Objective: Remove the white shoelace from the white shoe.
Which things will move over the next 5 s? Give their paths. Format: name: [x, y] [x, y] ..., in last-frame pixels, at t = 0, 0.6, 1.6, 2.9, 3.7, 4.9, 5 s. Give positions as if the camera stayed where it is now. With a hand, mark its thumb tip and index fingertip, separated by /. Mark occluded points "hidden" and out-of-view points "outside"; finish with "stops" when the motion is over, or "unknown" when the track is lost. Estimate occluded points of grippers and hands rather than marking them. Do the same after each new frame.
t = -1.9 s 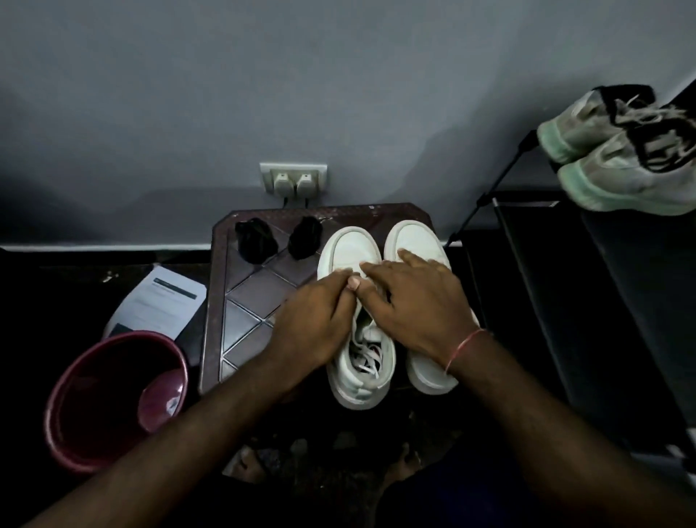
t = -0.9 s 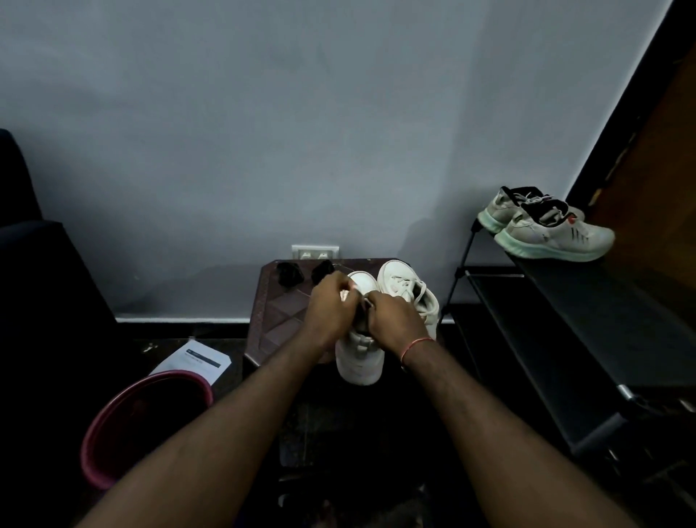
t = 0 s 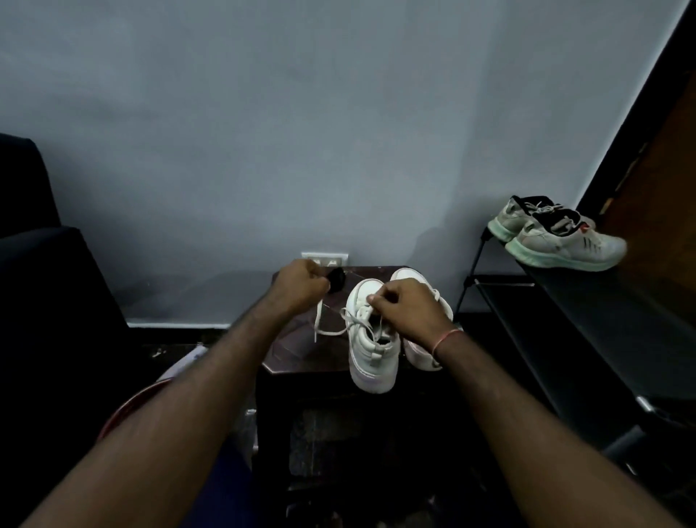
white sneaker: [372, 335] [374, 339] [367, 350] stops
white shoelace: [346, 321] [403, 281] [369, 317] [373, 312] [369, 313] [372, 313] [374, 317]
left hand: [325, 286]/[324, 290] [376, 318]/[368, 302] [355, 316]/[342, 317] [380, 327]/[382, 312] [367, 313]/[369, 312] [376, 304]/[374, 301] [376, 316]/[378, 310]
right hand: [369, 298]/[374, 311] [439, 198]/[439, 212] [390, 325]/[389, 321] [383, 320]/[385, 318] [384, 320]/[382, 318] stops

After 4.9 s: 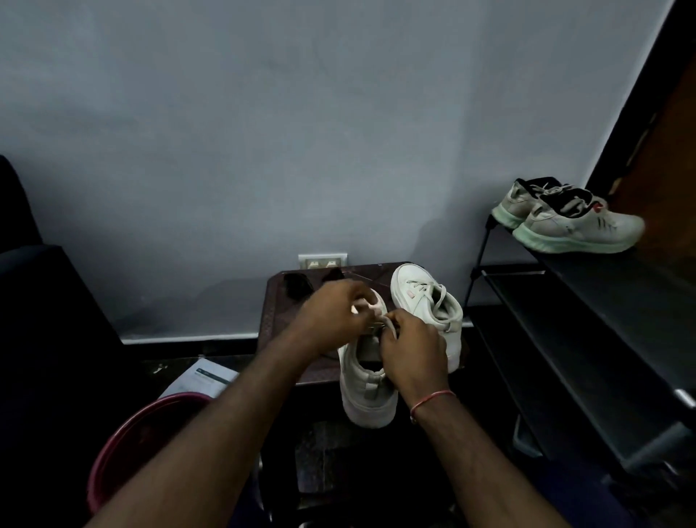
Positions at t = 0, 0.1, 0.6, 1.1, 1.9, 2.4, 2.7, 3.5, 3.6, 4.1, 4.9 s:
white shoelace: [372, 316] [374, 320] [343, 303] [366, 317] [359, 301] [361, 313] [361, 313] [361, 313] [358, 314] [374, 303] [377, 320]
left hand: [375, 306]/[374, 303] [376, 319]/[379, 311] [305, 260]/[310, 261] [375, 319]/[374, 314] [344, 287]/[337, 256] [349, 320]/[342, 336] [359, 320]/[345, 322] [358, 320]/[353, 322] [359, 323]/[355, 324] [359, 326]/[354, 328] [362, 328]/[358, 327]
right hand: [386, 323]/[384, 317] [384, 322]/[381, 315] [384, 324]/[383, 322] [385, 322]/[382, 312] [386, 326]/[385, 323] [392, 320]/[393, 327] [379, 325]/[378, 316] [380, 308]/[374, 288] [369, 315]/[356, 293] [397, 275]/[388, 278] [382, 271]/[387, 281]

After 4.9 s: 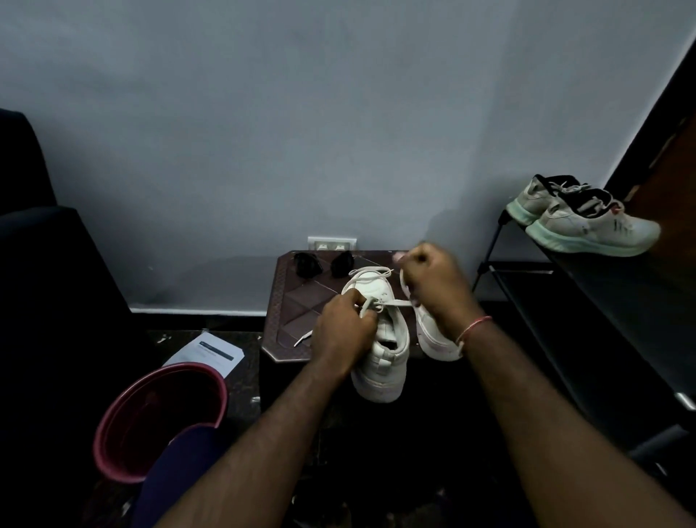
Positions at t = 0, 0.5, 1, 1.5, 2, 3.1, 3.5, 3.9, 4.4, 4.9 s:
white shoelace: [389, 302] [370, 293] [369, 293] [400, 306] [376, 293] [368, 296] [368, 296] [375, 307] stops
left hand: [373, 309]/[369, 308] [373, 310]/[367, 311] [374, 314]/[369, 313] [372, 312]/[368, 310] [369, 315]/[371, 297] [359, 310]/[359, 319] [367, 321]/[368, 320] [366, 339]/[375, 319] [369, 346]/[373, 326] [367, 344]/[371, 323]
right hand: [398, 254]/[403, 263] [383, 277]/[380, 280] [378, 294]/[377, 291] [432, 224]/[431, 226] [393, 281]/[396, 297] [398, 315]/[395, 310] [380, 323]/[379, 326] [384, 320]/[383, 325] [394, 302]/[397, 315] [391, 301]/[392, 321]

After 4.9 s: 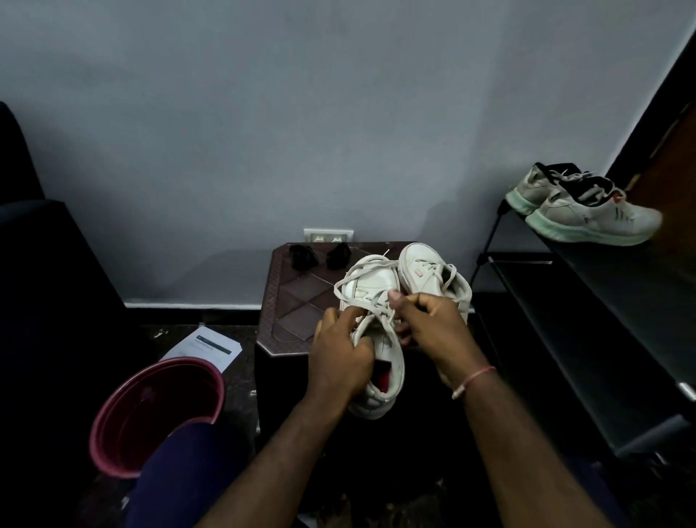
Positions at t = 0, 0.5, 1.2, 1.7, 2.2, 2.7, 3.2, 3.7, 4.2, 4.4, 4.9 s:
white shoelace: [374, 300] [381, 292] [385, 306] [391, 294] [400, 298] [397, 296] [399, 301] [376, 292] stops
left hand: [363, 337]/[367, 316] [362, 338]/[374, 309] [365, 334]/[374, 305] [363, 335]/[374, 308] [363, 333]/[372, 307] [364, 333]/[375, 306] [364, 334]/[375, 304] [370, 326]/[379, 304] [375, 320]/[369, 314] [376, 327]/[377, 315] [378, 302]/[376, 312]
right hand: [388, 294]/[388, 314] [398, 272]/[399, 293] [387, 313]/[398, 333] [384, 304]/[388, 316] [390, 292]/[394, 297] [426, 252]/[424, 260] [408, 248]/[406, 253] [377, 310]/[381, 288] [389, 318]/[388, 308] [404, 311]/[395, 306] [391, 331]/[380, 315]

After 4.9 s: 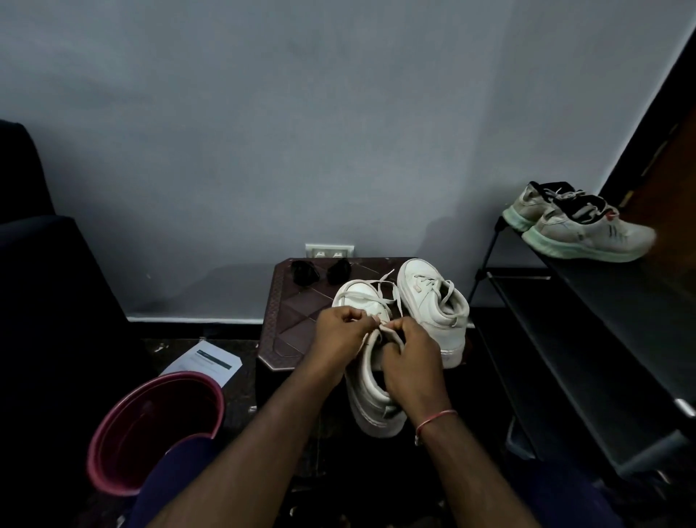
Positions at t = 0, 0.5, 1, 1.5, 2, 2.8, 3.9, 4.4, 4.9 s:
white shoelace: [373, 310] [376, 302] [377, 313] [375, 312] [370, 311] [369, 307] [353, 307] [351, 308] [338, 309]
left hand: [378, 317]/[376, 327] [363, 296]/[369, 300] [375, 317]/[372, 330] [370, 307]/[369, 325] [362, 298]/[364, 314] [369, 309]/[365, 326] [360, 307]/[360, 322] [343, 290]/[344, 304] [311, 273]/[317, 283]

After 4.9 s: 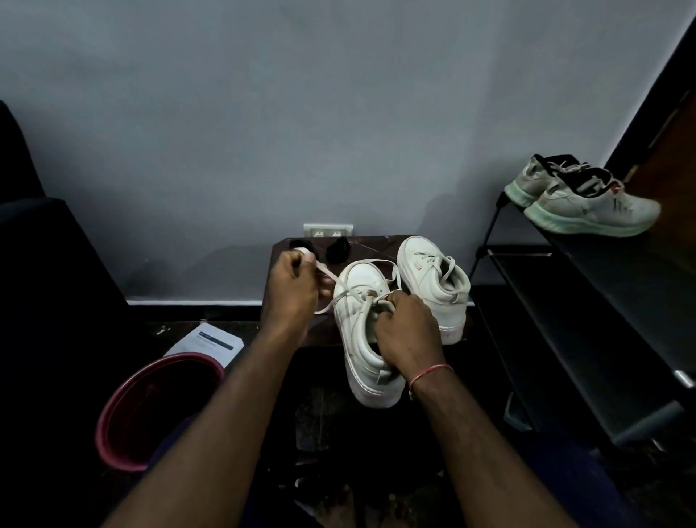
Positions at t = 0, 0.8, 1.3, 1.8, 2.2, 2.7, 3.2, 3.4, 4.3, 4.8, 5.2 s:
white shoelace: [337, 286] [319, 294] [321, 296] [321, 296] [355, 296] [403, 266] [388, 289] [381, 290] [379, 281] stops
left hand: [310, 251]/[315, 261] [284, 246]/[294, 253] [371, 317]/[364, 309] [359, 309]/[359, 285] [368, 313]/[368, 298] [368, 316]/[371, 298] [359, 311]/[367, 290] [361, 308]/[366, 291] [365, 280]/[368, 282] [382, 284]/[384, 284] [384, 287]/[384, 270]
right hand: [388, 311]/[385, 308] [387, 308]/[383, 300] [382, 311]/[381, 308] [383, 313]/[385, 312] [388, 303]/[384, 311] [427, 203]/[430, 208] [388, 275]/[394, 268] [383, 298]/[390, 293] [394, 304]/[393, 295] [396, 306]/[387, 295] [395, 306]/[386, 301]

